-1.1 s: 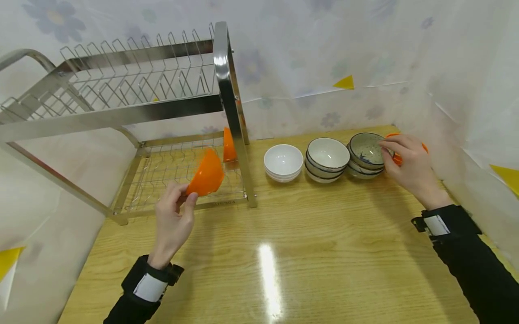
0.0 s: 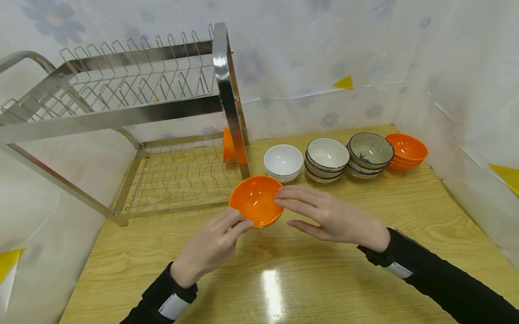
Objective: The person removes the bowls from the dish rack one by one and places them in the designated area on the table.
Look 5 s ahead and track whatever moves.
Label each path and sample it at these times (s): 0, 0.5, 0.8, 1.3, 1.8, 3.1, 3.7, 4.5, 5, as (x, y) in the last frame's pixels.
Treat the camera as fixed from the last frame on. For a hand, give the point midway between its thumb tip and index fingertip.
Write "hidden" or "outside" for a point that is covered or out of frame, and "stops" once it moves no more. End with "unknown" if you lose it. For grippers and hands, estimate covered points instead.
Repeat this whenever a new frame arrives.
orange plastic bowl: (257, 201) (280, 205) (298, 193) (337, 163) (386, 133) (407, 143) stops
left hand: (251, 225) (273, 230) (269, 221) (249, 206) (231, 190) (222, 173) (233, 167) (234, 154) (226, 150)
right hand: (285, 214) (302, 226) (319, 216) (353, 186) (392, 151) (409, 157) (406, 149) (402, 149) (401, 149)

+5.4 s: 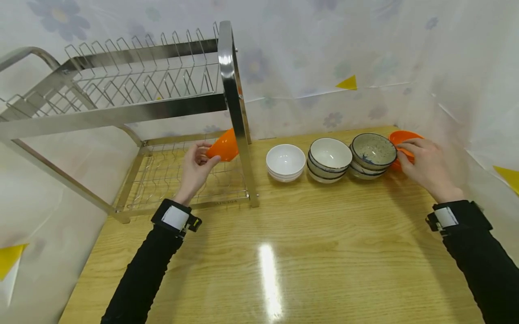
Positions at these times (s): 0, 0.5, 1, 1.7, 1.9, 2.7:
orange plastic bowl: (225, 147) (209, 160) (232, 154) (256, 149) (267, 145) (384, 113)
left hand: (218, 153) (204, 179) (225, 172) (245, 165) (249, 160) (229, 167)
right hand: (401, 150) (382, 155) (322, 157) (273, 163) (280, 161) (382, 129)

